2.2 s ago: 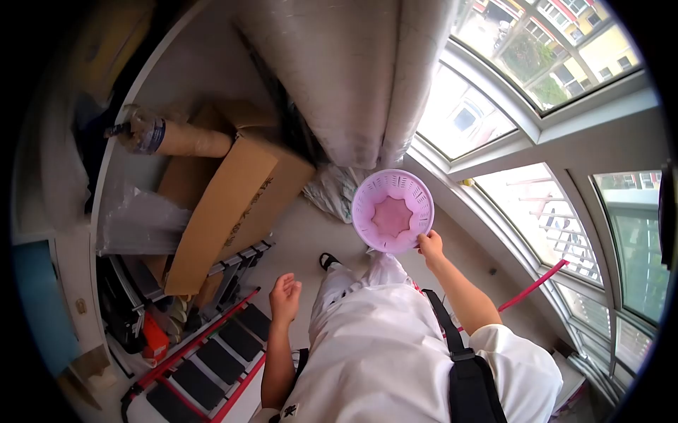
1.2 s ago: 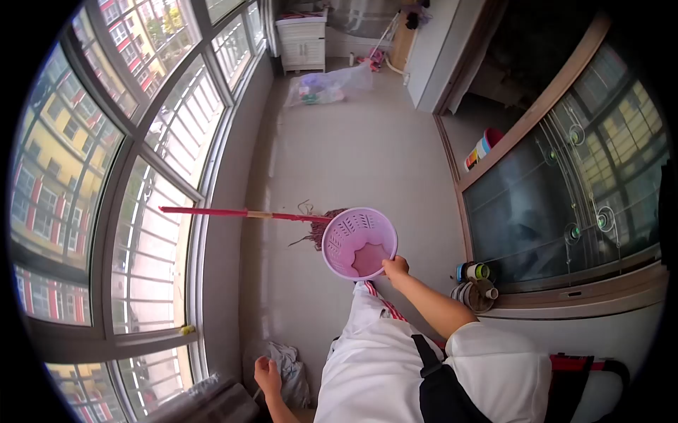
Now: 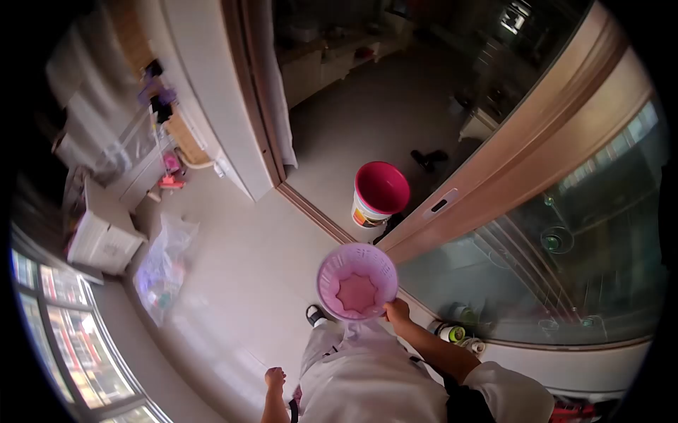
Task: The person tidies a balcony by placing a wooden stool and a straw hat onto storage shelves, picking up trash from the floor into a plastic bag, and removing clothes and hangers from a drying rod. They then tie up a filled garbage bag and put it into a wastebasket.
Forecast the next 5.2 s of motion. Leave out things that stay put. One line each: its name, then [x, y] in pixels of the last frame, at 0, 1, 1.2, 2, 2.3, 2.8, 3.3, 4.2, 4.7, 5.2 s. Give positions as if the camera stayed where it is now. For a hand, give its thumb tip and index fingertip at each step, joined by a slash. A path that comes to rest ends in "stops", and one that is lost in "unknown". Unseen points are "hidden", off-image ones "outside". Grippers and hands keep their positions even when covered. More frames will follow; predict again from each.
pink plastic wastebasket: [357, 282] [371, 79] [387, 78] [440, 48] [447, 47] [451, 68] [449, 73] [463, 85] stops
white plastic trash bin: hidden [460, 105] [460, 105] [460, 105] [460, 105] [460, 105] [463, 98] [470, 85] stops
black drawstring garbage bag: hidden [464, 98] [464, 98] [464, 98] [464, 98] [464, 98] [465, 95] [476, 84] stops
left hand: [280, 368]/[281, 369] [328, 86]/[329, 89] [354, 74]/[354, 78] [425, 46]/[423, 46] [435, 45]/[434, 45] [441, 66]/[440, 66] [439, 71]/[438, 71] [459, 87]/[457, 87] [457, 90]/[457, 91] [469, 78]/[467, 79]
right hand: [385, 306]/[385, 307] [385, 95]/[385, 98] [400, 91]/[399, 94] [448, 58]/[447, 62] [464, 67]/[463, 70] [469, 102]/[469, 105] [470, 99]/[469, 101] [479, 87]/[478, 88] stops

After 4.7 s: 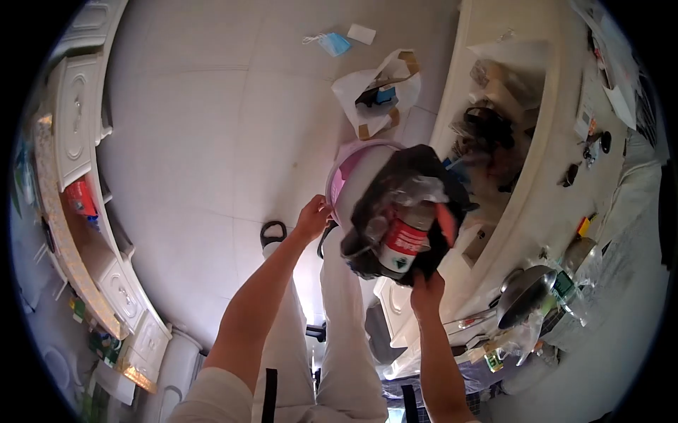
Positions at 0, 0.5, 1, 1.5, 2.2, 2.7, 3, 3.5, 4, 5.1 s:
pink plastic wastebasket: [355, 180] [355, 180] hidden hidden hidden hidden hidden hidden [268, 165] [248, 152]
white plastic trash bin: [383, 197] [402, 203] [389, 204] [393, 210] [375, 212] [376, 226] [364, 239] [326, 248] [352, 274] [387, 245]
black drawstring garbage bag: [407, 217] [416, 219] [393, 205] [396, 211] [377, 212] [377, 228] [364, 241] [324, 250] [350, 276] [361, 226]
left hand: [331, 206]/[330, 205] [372, 220]/[363, 193] [349, 194]/[346, 182] [350, 211]/[348, 200] [337, 202]/[346, 200] [331, 226]/[335, 218] [323, 246]/[326, 238] [307, 249]/[309, 239] [247, 206]/[245, 202] [327, 227]/[313, 208]
right hand: [418, 270]/[417, 260] [425, 258]/[429, 250] [410, 248]/[412, 245] [422, 245]/[428, 238] [410, 271]/[405, 259] [414, 297]/[405, 284] [403, 294]/[396, 282] [379, 306]/[372, 296] [393, 331]/[385, 319] [386, 248]/[376, 241]

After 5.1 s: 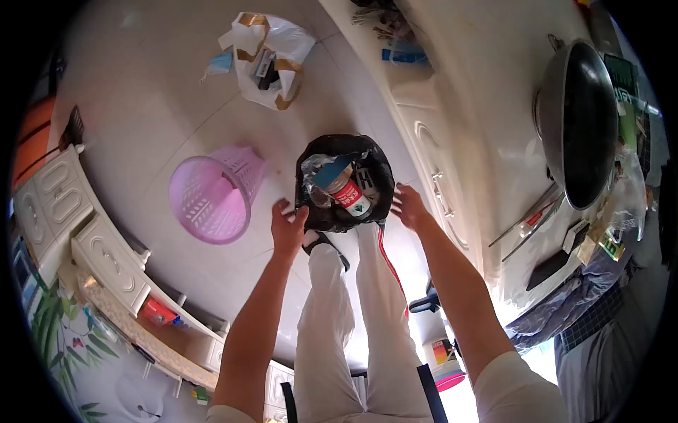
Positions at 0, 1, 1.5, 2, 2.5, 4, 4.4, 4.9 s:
white plastic trash bin: [344, 183] [344, 183] [344, 183] [344, 183] [344, 183] [344, 183] [344, 183] [326, 180]
black drawstring garbage bag: [344, 183] [350, 191] [351, 196] [348, 200] [336, 209] [324, 194] [335, 193] [318, 203]
left hand: [305, 208]/[286, 200] [292, 182]/[289, 183] [287, 194]/[289, 201] [306, 243]/[308, 249] [315, 278]/[345, 251] [338, 237]/[329, 227] [270, 220]/[278, 219] [302, 215]/[300, 207]
right hand: [399, 185]/[390, 185] [407, 212]/[405, 206] [402, 216]/[403, 212] [401, 249]/[392, 246] [347, 279]/[339, 267] [334, 256]/[326, 248] [375, 192]/[396, 173] [326, 225]/[339, 230]

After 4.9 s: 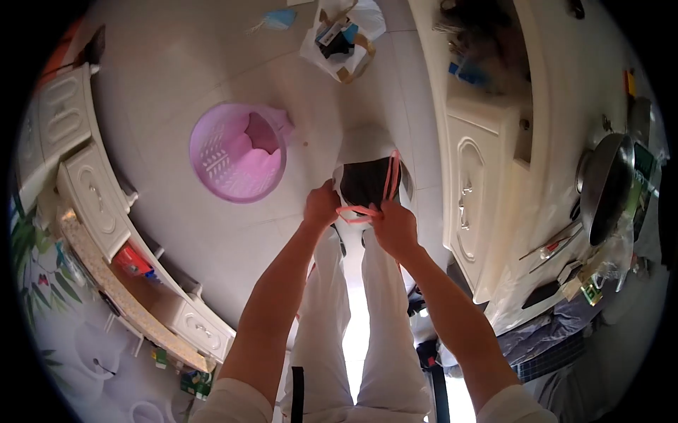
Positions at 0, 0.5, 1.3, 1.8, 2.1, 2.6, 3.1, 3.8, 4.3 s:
pink plastic wastebasket: [239, 151] [239, 151] [239, 151] [239, 151] [238, 138] [314, 122] [315, 124] [325, 114] [330, 124]
white plastic trash bin: [371, 165] [373, 179] [297, 213] [276, 224] stops
black drawstring garbage bag: [370, 185] [401, 280] [385, 99] [378, 79] [335, 86] [163, 183] [220, 165] [286, 125] [284, 138]
left hand: [334, 193]/[332, 183] [338, 193]/[339, 193] [300, 215]/[299, 212] [222, 191]/[232, 181] [232, 183]/[229, 176] [292, 160]/[292, 152] [288, 159]/[290, 150] [288, 157]/[290, 148] [286, 166]/[283, 168]
right hand: [373, 208]/[384, 216] [477, 342]/[488, 337] [442, 71]/[439, 70] [419, 50]/[421, 53] [394, 35]/[385, 28] [98, 181]/[140, 134] [251, 198]/[255, 204] [290, 99]/[294, 96] [301, 144]/[309, 144]

